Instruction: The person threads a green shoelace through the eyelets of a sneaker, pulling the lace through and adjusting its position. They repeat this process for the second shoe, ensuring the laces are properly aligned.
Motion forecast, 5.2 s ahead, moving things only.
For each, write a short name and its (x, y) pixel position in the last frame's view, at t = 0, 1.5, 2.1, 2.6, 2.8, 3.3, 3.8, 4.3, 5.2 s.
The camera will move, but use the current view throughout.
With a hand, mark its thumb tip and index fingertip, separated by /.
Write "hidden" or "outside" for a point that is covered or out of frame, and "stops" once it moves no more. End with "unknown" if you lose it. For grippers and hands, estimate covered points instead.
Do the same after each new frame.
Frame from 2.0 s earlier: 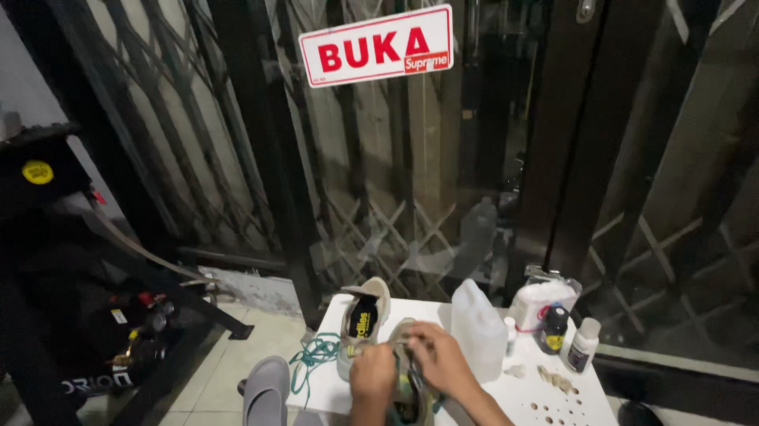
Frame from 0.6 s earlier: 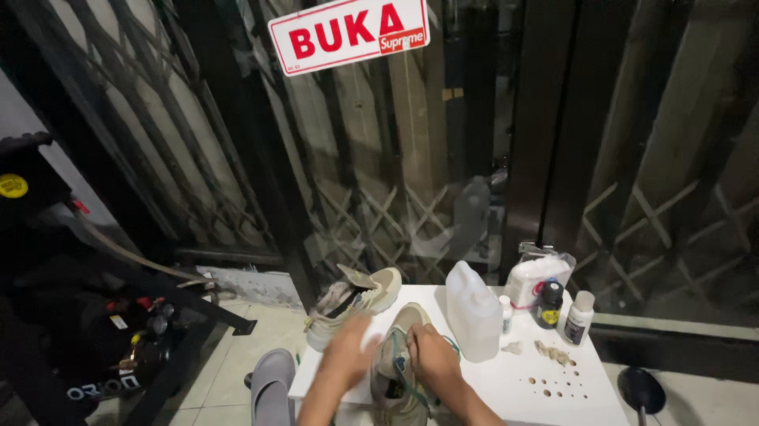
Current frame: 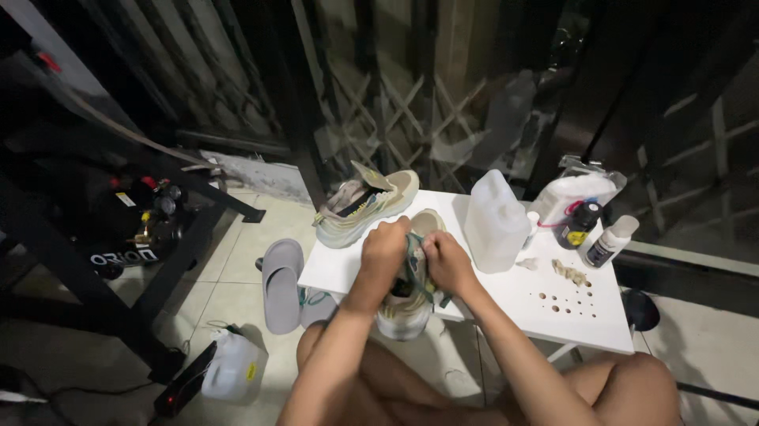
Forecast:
beige and yellow sneaker: (409, 284) (392, 267) (392, 267) (392, 267) (392, 267) (396, 272) (393, 274) (396, 272) (399, 275)
green shoelace: (413, 254) (459, 266) (475, 226) (408, 205) (428, 263) (420, 243) stops
left hand: (398, 239)/(406, 238) (539, 308)/(559, 270) (305, 144)/(315, 160) (288, 157)/(287, 133) (363, 210)/(364, 205) (411, 253)/(403, 254) (400, 251)/(409, 247) (408, 254)/(413, 251) (411, 259)/(417, 258)
right hand: (425, 246)/(428, 251) (571, 292)/(552, 315) (740, 363)/(734, 363) (753, 328)/outside (608, 289)/(612, 269) (434, 257)/(427, 248) (429, 253)/(429, 245) (431, 252)/(429, 248) (428, 255)/(427, 252)

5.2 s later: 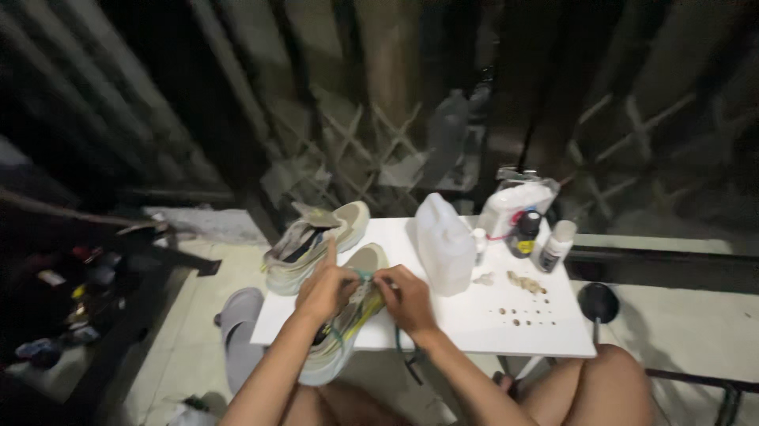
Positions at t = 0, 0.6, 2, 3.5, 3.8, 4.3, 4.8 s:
green shoelace: (364, 278) (361, 274) (360, 274) (359, 267) (360, 272) (356, 271) (351, 286)
left hand: (360, 294)/(366, 292) (356, 289)/(363, 288) (351, 293)/(358, 286) (347, 261)/(355, 268) (349, 278)/(370, 262) (351, 269)/(353, 245) (315, 234)/(338, 226)

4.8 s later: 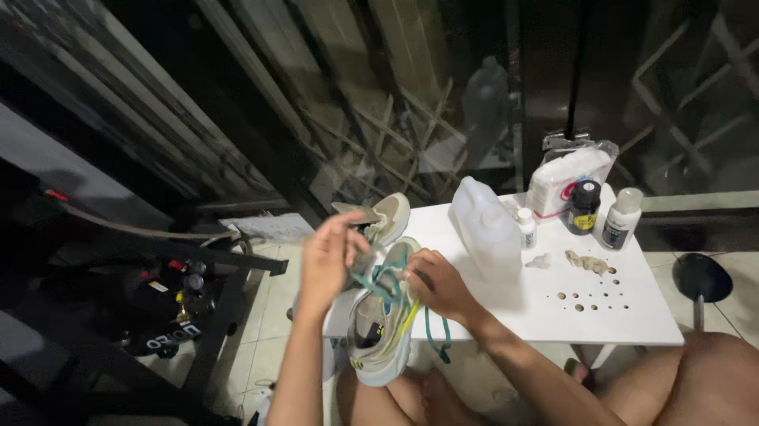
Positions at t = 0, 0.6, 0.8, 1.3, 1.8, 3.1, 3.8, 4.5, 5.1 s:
beige and yellow sneaker: (384, 315) (391, 316) (389, 316) (388, 316) (381, 313) (369, 325) stops
green shoelace: (382, 279) (407, 286) (408, 288) (407, 289) (377, 264) (407, 289) (400, 287) (398, 288) (400, 263)
left hand: (341, 233)/(364, 222) (372, 304)/(398, 282) (396, 288)/(394, 287) (394, 283)/(397, 281) (358, 245)/(366, 235) (399, 245)/(402, 239) (397, 247)/(399, 243) (390, 246)/(397, 246) (372, 235)/(382, 236)
right hand: (408, 281)/(409, 283) (406, 278)/(408, 281) (406, 279)/(408, 283) (407, 277)/(408, 282) (404, 278)/(408, 277) (395, 254)/(398, 271) (391, 255)/(395, 273) (390, 256)/(392, 272) (412, 244)/(408, 250)

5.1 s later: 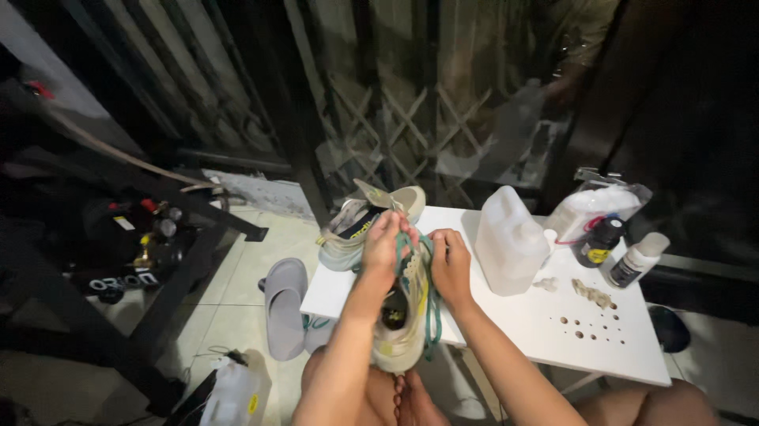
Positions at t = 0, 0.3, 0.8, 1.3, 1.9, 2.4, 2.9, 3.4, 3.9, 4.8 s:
beige and yellow sneaker: (403, 308) (440, 301) (440, 294) (444, 295) (448, 294) (444, 293) (470, 310) (451, 271) (453, 264) (451, 273)
green shoelace: (421, 254) (426, 249) (431, 251) (453, 257) (449, 260) (427, 242) (445, 273) (467, 300) (454, 264) (441, 254)
left hand: (398, 219)/(407, 223) (400, 224)/(410, 221) (406, 222)/(417, 222) (447, 230)/(454, 235) (435, 229)/(441, 238) (375, 150)/(377, 163) (404, 207)/(411, 218) (532, 315)/(544, 320) (470, 351)/(474, 323) (436, 287)/(420, 297)
right hand: (440, 238)/(433, 243) (466, 248)/(448, 241) (431, 344)/(456, 307) (426, 343)/(462, 300) (425, 337)/(461, 303) (443, 369)/(476, 323) (455, 387)/(502, 373) (446, 331)/(476, 292) (459, 327)/(478, 291) (436, 322)/(466, 308)

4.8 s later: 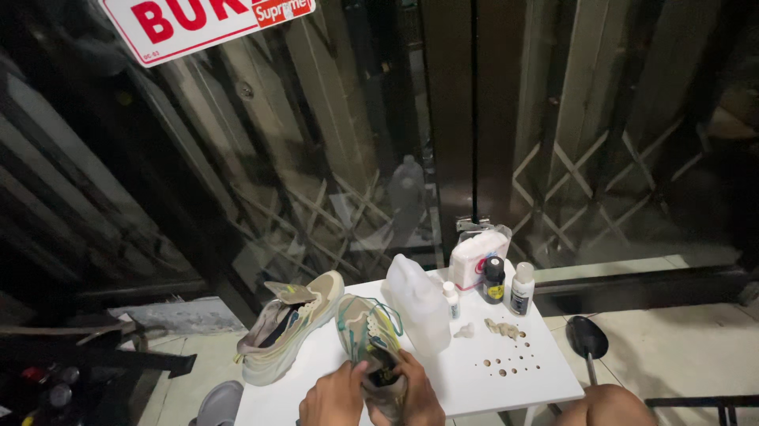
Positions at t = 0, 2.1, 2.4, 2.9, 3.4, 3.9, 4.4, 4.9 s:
green shoelace: (362, 331) (410, 346) (394, 344) (392, 334) (391, 327) (396, 336) (349, 364) (333, 423)
left hand: (363, 368)/(352, 383) (364, 411)/(369, 385) (338, 357)/(365, 329) (366, 355)/(377, 330) (364, 339)/(370, 323) (370, 327)/(383, 323) (363, 337)/(380, 341) (372, 380)/(392, 387)
right hand: (371, 405)/(396, 380) (373, 408)/(401, 360) (372, 408)/(399, 371) (375, 418)/(400, 377) (373, 412)/(401, 373) (375, 412)/(401, 371) (375, 419)/(399, 374) (398, 403)/(406, 357)

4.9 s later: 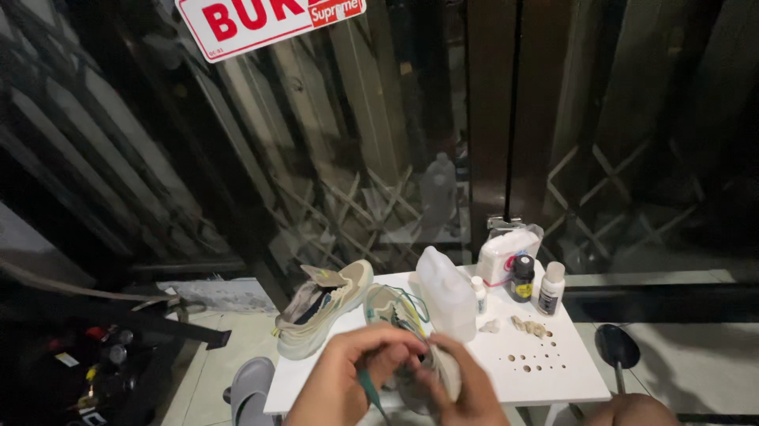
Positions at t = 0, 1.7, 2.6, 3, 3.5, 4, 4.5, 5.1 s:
beige and yellow sneaker: (397, 325) (387, 327) (387, 327) (387, 327) (387, 327) (375, 335) (393, 320) (392, 314)
green shoelace: (371, 385) (450, 358) (433, 365) (439, 371) (399, 394) (367, 391) (363, 383) (386, 314)
left hand: (407, 350)/(425, 359) (345, 410)/(347, 405) (418, 355)/(414, 334) (425, 355)/(429, 354) (381, 407)/(379, 388) outside outside (396, 336)/(383, 343)
right hand: (425, 383)/(434, 342) (487, 333)/(472, 339) (431, 356)/(430, 355) (437, 356)/(436, 353) (474, 359)/(463, 359) (389, 387)/(420, 337) (392, 359)/(409, 339) (399, 381)/(429, 334)

